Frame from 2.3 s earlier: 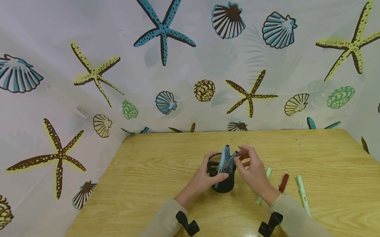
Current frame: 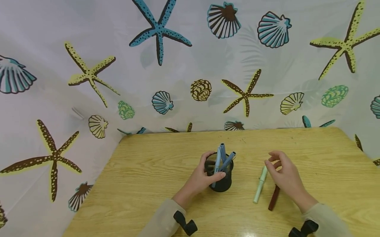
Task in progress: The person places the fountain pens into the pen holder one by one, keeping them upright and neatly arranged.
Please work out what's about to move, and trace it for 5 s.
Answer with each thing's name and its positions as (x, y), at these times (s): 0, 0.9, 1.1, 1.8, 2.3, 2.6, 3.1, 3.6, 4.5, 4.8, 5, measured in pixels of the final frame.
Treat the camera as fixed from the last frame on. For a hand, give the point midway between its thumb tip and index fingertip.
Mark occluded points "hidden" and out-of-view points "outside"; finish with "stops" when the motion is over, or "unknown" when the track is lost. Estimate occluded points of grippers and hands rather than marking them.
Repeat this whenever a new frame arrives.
pale green fountain pen: (299, 195) (299, 195) (299, 195) (299, 198) (301, 198) (303, 198) (304, 193) (301, 187) (282, 173) (277, 170) (274, 167)
right hand: (249, 153) (271, 160) (274, 164) (273, 175) (274, 178) (276, 177) (277, 171) (275, 166) (263, 155) (259, 152) (256, 149)

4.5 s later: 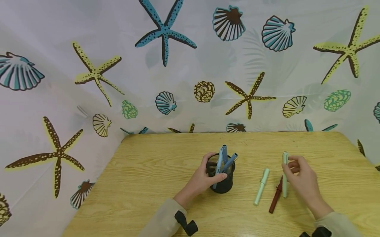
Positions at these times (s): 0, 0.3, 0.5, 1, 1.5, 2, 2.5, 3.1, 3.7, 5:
pale green fountain pen: (285, 175) (280, 171) (277, 169) (267, 163) (256, 154) (247, 150) (236, 155) (227, 166) (216, 169) (216, 169)
right hand: (265, 157) (261, 154) (259, 151) (252, 146) (243, 142) (236, 137) (227, 141) (213, 155) (210, 158) (232, 160)

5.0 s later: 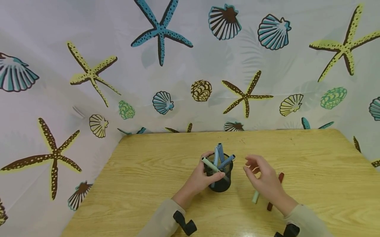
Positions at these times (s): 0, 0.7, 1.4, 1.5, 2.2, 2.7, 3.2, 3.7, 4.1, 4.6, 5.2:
dark red fountain pen: (275, 192) (275, 192) (275, 192) (275, 192) (276, 195) (281, 198) (280, 199) (280, 193) (280, 188) (276, 180) (268, 170)
right hand: (230, 159) (248, 159) (257, 167) (258, 169) (258, 174) (258, 174) (256, 174) (256, 167) (257, 163) (254, 157) (248, 151)

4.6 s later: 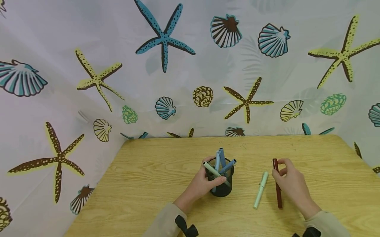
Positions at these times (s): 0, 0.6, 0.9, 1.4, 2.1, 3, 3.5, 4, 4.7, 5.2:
dark red fountain pen: (277, 184) (269, 174) (262, 170) (252, 163) (242, 155) (232, 162) (231, 168) (226, 168) stops
right hand: (256, 161) (249, 156) (246, 154) (238, 148) (232, 143) (221, 151) (219, 156) (222, 158) (230, 160) (238, 159)

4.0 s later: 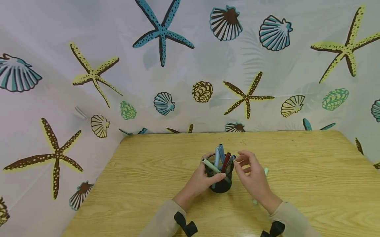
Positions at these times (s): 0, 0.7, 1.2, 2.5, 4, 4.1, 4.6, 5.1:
pale green fountain pen: (261, 186) (261, 186) (261, 186) (262, 186) (267, 184) (266, 183) (261, 175) (257, 169)
right hand: (222, 154) (229, 156) (237, 156) (244, 171) (243, 160) (242, 158) (238, 154) (235, 151)

